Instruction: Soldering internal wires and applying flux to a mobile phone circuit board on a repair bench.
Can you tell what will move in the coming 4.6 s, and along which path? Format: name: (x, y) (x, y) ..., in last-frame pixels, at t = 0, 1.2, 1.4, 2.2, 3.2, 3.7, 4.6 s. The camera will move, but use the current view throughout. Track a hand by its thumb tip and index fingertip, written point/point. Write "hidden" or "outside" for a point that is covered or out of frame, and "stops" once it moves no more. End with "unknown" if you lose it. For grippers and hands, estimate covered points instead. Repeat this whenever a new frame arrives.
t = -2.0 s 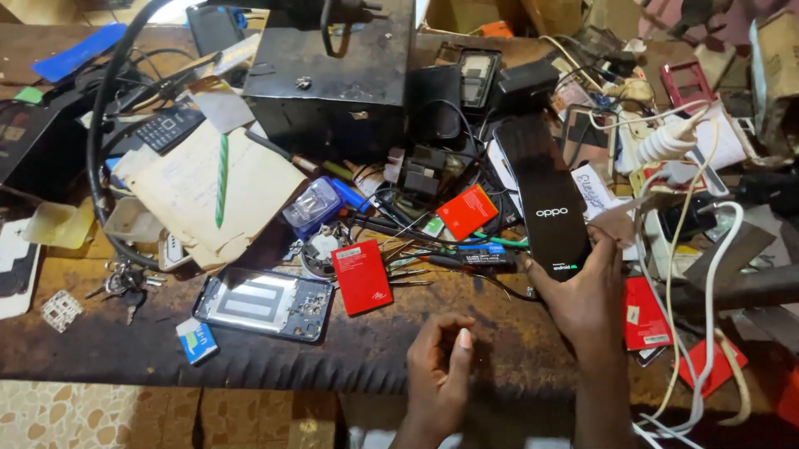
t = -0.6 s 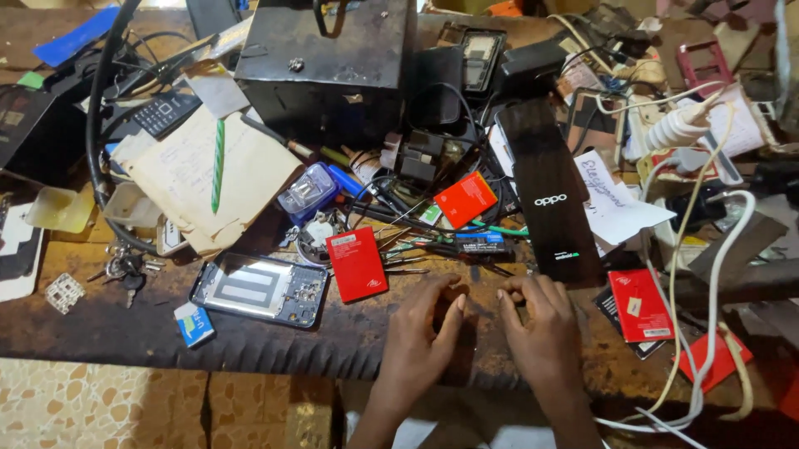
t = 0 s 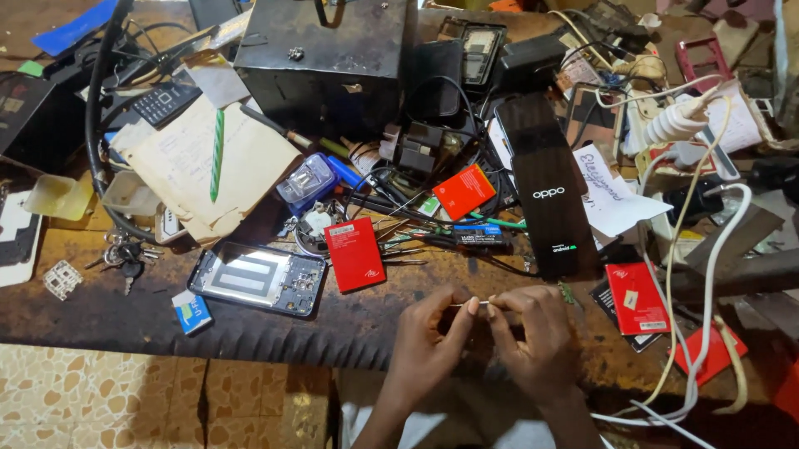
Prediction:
orange-red phone battery with yellow edge: (463, 192) (463, 192) (463, 192) (463, 192) (473, 183) (425, 303) (413, 314)
thin solder wire: hidden hidden hidden (505, 200) (521, 197) (467, 309) (462, 323)
small thin yellowish stick: (483, 302) (445, 306) (441, 302) hidden (488, 283) stops
left hand: (476, 300)/(472, 318) (445, 299)/(432, 305) (439, 302)/(429, 306) (440, 283)/(446, 238) (467, 208)/(447, 179) (422, 301)/(411, 295) (408, 317)/(396, 293)
right hand: (491, 307)/(499, 301) (452, 232)/(469, 207) (452, 206)/(477, 191) (499, 195)/(492, 195) (517, 194)/(519, 189) (480, 301)/(481, 300) (482, 322)/(472, 318)

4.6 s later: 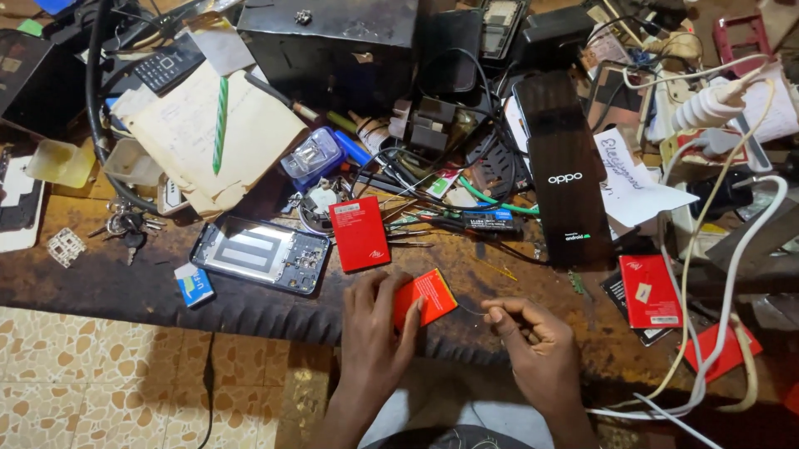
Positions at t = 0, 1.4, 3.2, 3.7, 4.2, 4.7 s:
orange-red phone battery with yellow edge: (423, 299) (438, 303) (413, 289) (409, 289) (391, 290) (393, 286)
soldering iron with translucent handle: hidden hidden (619, 406) (604, 369) (586, 389) (575, 386)
left hand: (418, 303)/(407, 278) (457, 334)/(452, 318) (466, 337)/(459, 333) (458, 336)/(457, 324) (441, 333)/(442, 329) (440, 328)/(438, 323)
right hand: (495, 312)/(484, 307) (481, 317)/(480, 325) (664, 442)/(682, 422) (606, 387)/(609, 359) (580, 389)/(593, 378) (567, 383)/(577, 373)

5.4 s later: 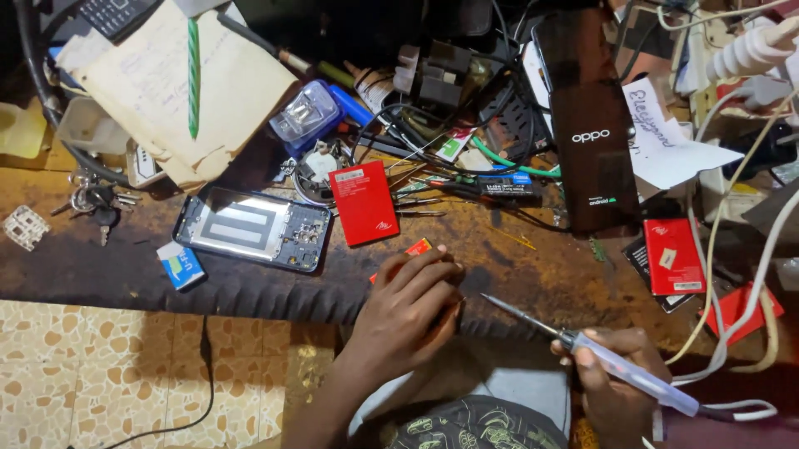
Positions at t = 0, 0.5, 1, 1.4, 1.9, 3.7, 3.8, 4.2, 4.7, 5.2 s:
orange-red phone battery with yellow edge: (402, 259) (403, 257) (405, 259) (412, 277) stops
soldering iron with translucent handle: (592, 350) (604, 358) (621, 355) (568, 365) (550, 369) (463, 373) (458, 368) stops
thick white power cord: (759, 281) (759, 281) (759, 281) (759, 281) (759, 281) hidden (787, 288) (764, 308) (792, 326) (785, 278)
left hand: (459, 306)/(456, 300) (462, 305)/(456, 297) (460, 308)/(457, 292) outside/(546, 426) (578, 423)/(565, 387) (457, 386)/(451, 376) (455, 386)/(451, 375) (458, 387)/(452, 371) stops
right hand: (586, 348)/(593, 342) (600, 353)/(604, 345) (621, 356)/(629, 345) (556, 381)/(593, 376) (555, 405)/(576, 386) unknown

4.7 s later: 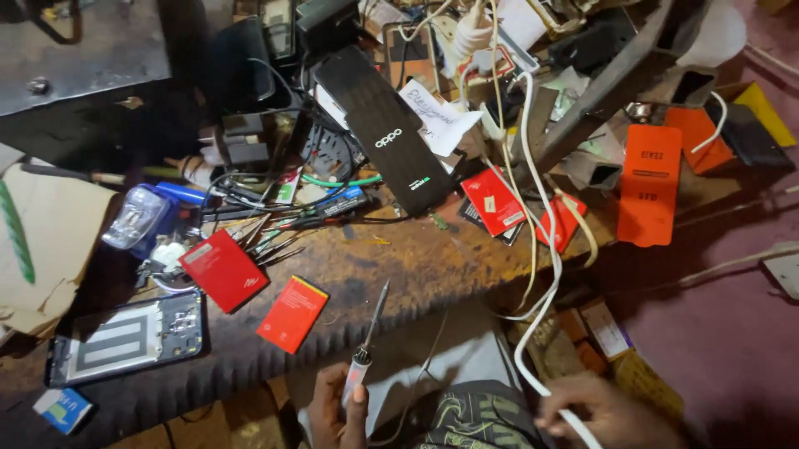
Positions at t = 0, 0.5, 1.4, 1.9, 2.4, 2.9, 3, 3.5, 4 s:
soldering iron with translucent handle: (358, 369) (356, 370) (376, 383) (376, 382) (373, 384) (370, 387) (365, 387) (373, 386) (373, 379)
thin solder wire: (433, 349) (433, 349) (418, 336) (414, 337) stops
thick white power cord: (549, 218) (527, 187) stops
left hand: (357, 384)/(357, 379) (358, 387)/(356, 376) (378, 399)/(380, 381) (375, 395)/(388, 385) (378, 405)/(358, 374) (365, 407)/(369, 383) (361, 408)/(367, 384) (374, 401)/(362, 389) (377, 409)/(361, 385)
right hand: (550, 432)/(546, 422) (614, 373)/(600, 344) (439, 305)/(439, 299) (401, 280)/(401, 276) (401, 291)/(403, 289) (407, 284)/(407, 283) (403, 292)/(403, 292) (403, 291)/(403, 287) (408, 296)/(408, 291)

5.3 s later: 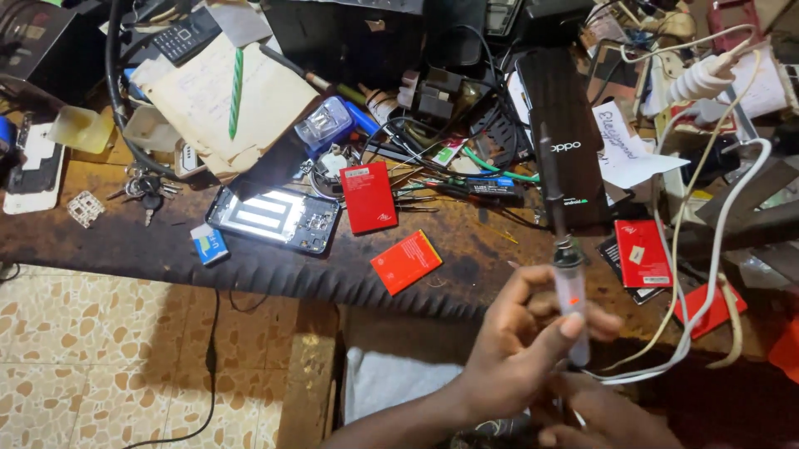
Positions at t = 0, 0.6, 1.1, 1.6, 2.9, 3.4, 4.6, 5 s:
soldering iron with translucent handle: (569, 281) (599, 276) (604, 289) (525, 265) (598, 315) (569, 327) stops
left hand: (574, 322)/(572, 294) (630, 325)/(614, 287) (429, 293)/(431, 277) (446, 277)/(437, 267) (449, 277)/(453, 271) stops
right hand: (538, 430)/(517, 396) (674, 337)/(666, 297) (642, 312)/(624, 285) (509, 309)/(508, 298) (604, 335)/(621, 313) (577, 347)/(581, 324) stops

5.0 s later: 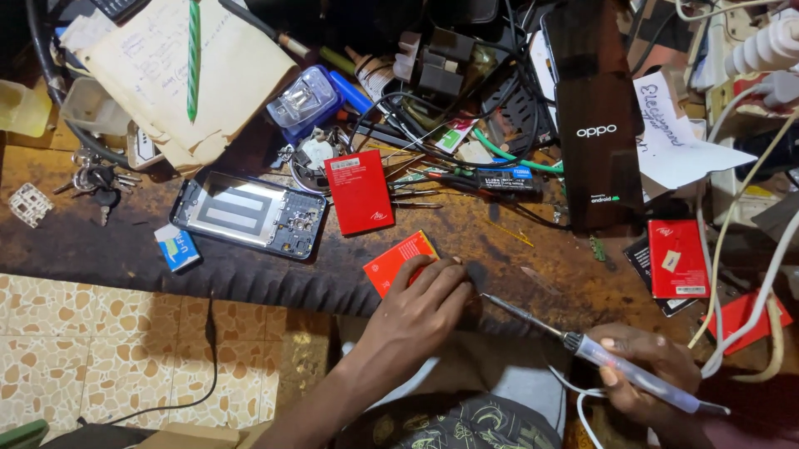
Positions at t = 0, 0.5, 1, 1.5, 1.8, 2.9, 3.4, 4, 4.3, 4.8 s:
soldering iron with translucent handle: (592, 350) (592, 350) (592, 351) (589, 351) (591, 350) (585, 348) (584, 346) (608, 333) (604, 333) (596, 348)
left hand: (454, 293)/(465, 287) (457, 298)/(468, 288) (456, 298)/(466, 288) (452, 297)/(462, 290) (448, 299)/(460, 292) (445, 299)/(457, 302) (445, 297)/(457, 296) (453, 293)/(457, 291) (458, 296)/(454, 290) (459, 289)/(459, 285)
right hand: (602, 372)/(606, 351) (602, 370)/(608, 351) (602, 369)/(607, 349) (601, 368)/(605, 347) (603, 368)/(607, 347) (600, 368)/(603, 344) (594, 367)/(599, 344) (603, 359)/(620, 324) (599, 340)/(618, 325) (591, 359)/(605, 342)

